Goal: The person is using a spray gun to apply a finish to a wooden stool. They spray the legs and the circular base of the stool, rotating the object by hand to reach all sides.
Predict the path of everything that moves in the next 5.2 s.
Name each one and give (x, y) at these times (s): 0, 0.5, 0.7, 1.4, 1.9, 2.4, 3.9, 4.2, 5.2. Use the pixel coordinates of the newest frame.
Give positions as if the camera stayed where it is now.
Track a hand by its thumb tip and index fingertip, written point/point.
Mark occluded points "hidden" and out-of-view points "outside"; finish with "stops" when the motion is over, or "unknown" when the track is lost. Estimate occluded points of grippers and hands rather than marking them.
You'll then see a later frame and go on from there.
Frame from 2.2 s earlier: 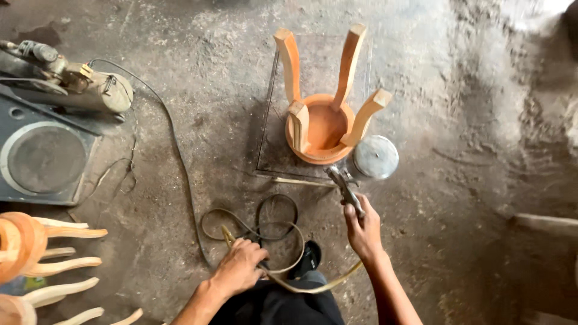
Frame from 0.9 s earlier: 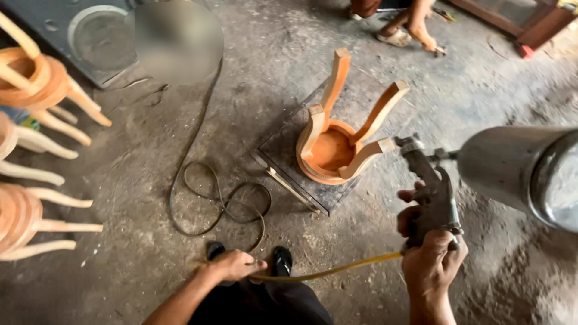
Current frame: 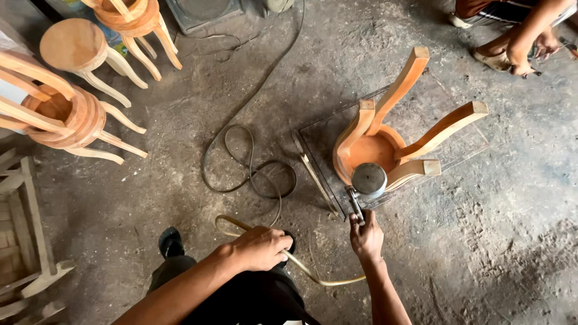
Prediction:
metal spray gun with paint cup: (363, 188) (394, 198) (412, 203) (370, 195) (371, 194) (424, 222) (333, 220) (335, 219) (333, 228)
yellow air hose: (289, 255) (290, 250) (290, 246) (295, 246) (294, 249) (294, 242) (240, 181) (237, 179) (244, 182)
left hand: (283, 257)/(278, 254) (283, 250)/(283, 240) (285, 248)/(285, 236) (288, 244)/(286, 241) (286, 244)/(283, 244) (287, 240)/(290, 234) (237, 181)/(241, 175) (235, 178)/(238, 174) (240, 182)/(245, 178)
right hand: (353, 214)/(361, 214) (374, 227)/(383, 220) (385, 232)/(395, 219) (358, 220)/(368, 218) (357, 218)/(367, 219) (391, 244)/(395, 231) (308, 218)/(317, 228) (310, 215)/(318, 225) (308, 224)/(319, 235)

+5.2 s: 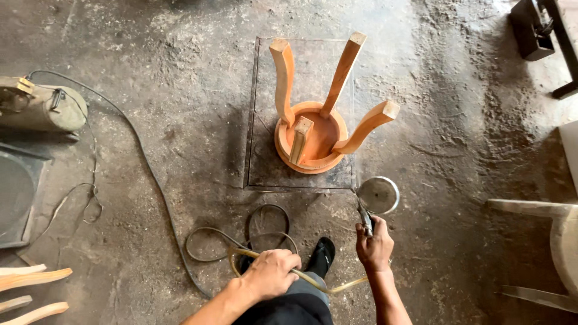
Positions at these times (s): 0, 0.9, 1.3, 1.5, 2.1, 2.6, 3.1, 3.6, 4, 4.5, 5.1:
metal spray gun with paint cup: (372, 202) (400, 208) (397, 204) (365, 187) (348, 180) (299, 130) (316, 93) (306, 118) (297, 111) (268, 89) (291, 112)
yellow air hose: (299, 274) (279, 278) (246, 274) (233, 261) (173, 167) (164, 70) (183, 21) (195, 34) (199, 32) (199, 24) (199, 36)
left hand: (298, 277)/(295, 270) (277, 281)/(274, 271) (242, 277)/(241, 268) (229, 265)/(228, 256) (165, 164)/(168, 161) (162, 60)/(165, 57) (180, 18)/(180, 12) (192, 32)/(196, 28) (195, 28)/(202, 24) (194, 21)/(201, 17) (194, 32)/(200, 30)
right hand: (360, 223)/(371, 218) (378, 233)/(387, 228) (366, 227)/(378, 224) (341, 211)/(351, 215) (303, 188)/(312, 189) (260, 118)/(272, 127) (285, 84)/(285, 101) (282, 105)/(280, 123) (270, 97)/(271, 114) (246, 68)/(252, 91) (266, 99)/(267, 118)

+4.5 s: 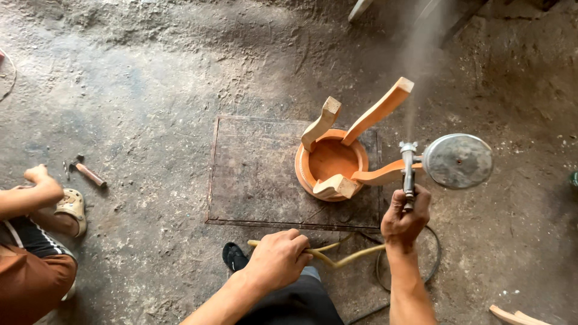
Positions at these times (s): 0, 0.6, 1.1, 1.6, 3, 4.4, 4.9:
metal spray gun with paint cup: (436, 166) (369, 167) (358, 169) (422, 225) (479, 234) (448, 203) (395, 211)
yellow air hose: (315, 254) (313, 258) (315, 260) (319, 265) (414, 324) (439, 311) (431, 318)
left hand: (310, 260)/(302, 253) (309, 264)/(303, 257) (311, 265)/(304, 258) (314, 268)/(308, 261) outside/(403, 324) (433, 316)/(425, 313) (425, 322)/(418, 316)
right hand: (400, 191)/(407, 189) (353, 190)/(362, 193) (353, 197)/(359, 195) (403, 253)/(392, 232) (477, 282)/(463, 252) (462, 241)/(451, 224) (407, 243)/(408, 238)

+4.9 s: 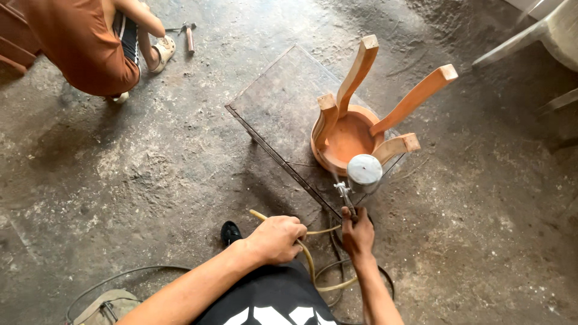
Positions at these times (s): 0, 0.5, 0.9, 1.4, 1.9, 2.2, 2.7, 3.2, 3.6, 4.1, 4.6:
metal spray gun with paint cup: (357, 180) (366, 183) (361, 181) (387, 195) (394, 211) (380, 199) (378, 208) (429, 252) (385, 223) (362, 205) (380, 211)
yellow air hose: (305, 249) (305, 251) (294, 241) (253, 198) (259, 195) (273, 214) (293, 242) (319, 250) (313, 261) (310, 261) (297, 255)
left hand: (299, 247)/(297, 241) (297, 246)/(298, 241) (287, 239)/(288, 231) (246, 196)/(247, 189) (252, 194)/(254, 185) (265, 211)/(267, 206) (287, 242)/(285, 235) (312, 253)/(319, 240) (306, 259)/(313, 253) (303, 256)/(309, 249) (290, 252)/(299, 242)
right hand: (345, 208)/(352, 212) (351, 208)/(358, 214) (345, 205)/(352, 213) (352, 205)/(358, 214) (349, 211)/(364, 220) (349, 209)/(364, 217) (354, 223)/(364, 228) (390, 263)/(400, 255) (364, 237)/(380, 239) (344, 225)/(351, 229) (355, 225)/(359, 231)

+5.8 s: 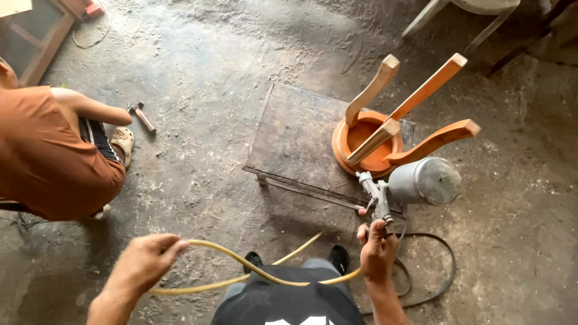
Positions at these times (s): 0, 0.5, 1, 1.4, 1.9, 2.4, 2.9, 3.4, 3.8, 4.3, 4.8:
metal spray gun with paint cup: (405, 188) (391, 107) (347, 111) (332, 121) (344, 120) (336, 126) (323, 136) (333, 128) (343, 123) (336, 132) (324, 159)
yellow air hose: (221, 249) (236, 162) (237, 134) (242, 136) (245, 131) (244, 136) (242, 144) (242, 141) (244, 138) (242, 141) (237, 143)
left hand: (187, 243)/(182, 243) (221, 159)/(223, 153) (227, 128)/(227, 128) (235, 128)/(236, 130) (238, 122)/(240, 123) (238, 130)/(239, 130) (235, 140)/(236, 139) (236, 134)/(236, 134) stops
right hand: (381, 221)/(365, 218) (345, 135)/(352, 134) (320, 124)/(326, 132) (311, 131)/(319, 138) (308, 127)/(318, 136) (306, 133)/(317, 141) (301, 147)/(309, 155) (303, 136)/(314, 143) (310, 128)/(322, 137) (311, 143)/(316, 152) (300, 165)/(306, 177)

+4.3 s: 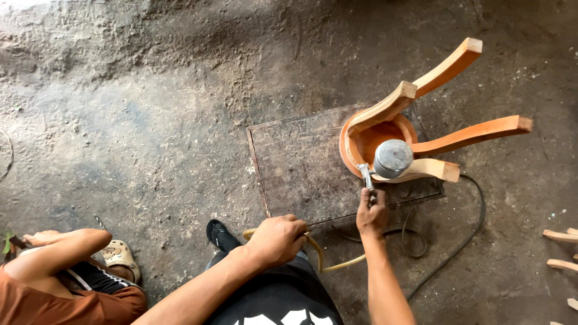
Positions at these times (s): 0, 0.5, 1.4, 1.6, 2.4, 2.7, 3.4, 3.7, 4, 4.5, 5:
metal spray gun with paint cup: (384, 165) (376, 193) (355, 210) (368, 236) (364, 247) (371, 238) (406, 282) (391, 231) (382, 215) (383, 213) (399, 220)
yellow air hose: (314, 243) (309, 247) (210, 201) (212, 198) (250, 198) (267, 186) (289, 176) (299, 161) (305, 150) (308, 138) (312, 136)
left hand: (303, 241)/(303, 234) (299, 240)/(298, 233) (200, 188)/(207, 182) (202, 184)/(210, 178) (245, 183)/(251, 181) (265, 171)/(269, 171) (289, 158)/(295, 160) (300, 147)/(308, 149) (305, 136)/(309, 138) (313, 126)/(316, 130) (318, 122)/(322, 128)
right hand: (365, 189)/(369, 193) (356, 211)/(364, 217) (316, 212)/(322, 211) (315, 231)/(324, 226) (332, 233)/(333, 246) (343, 224)/(342, 238) (356, 241)/(357, 255) (354, 213)/(353, 226) (355, 198)/(350, 210) (356, 189)/(351, 205) (364, 174)/(360, 197)

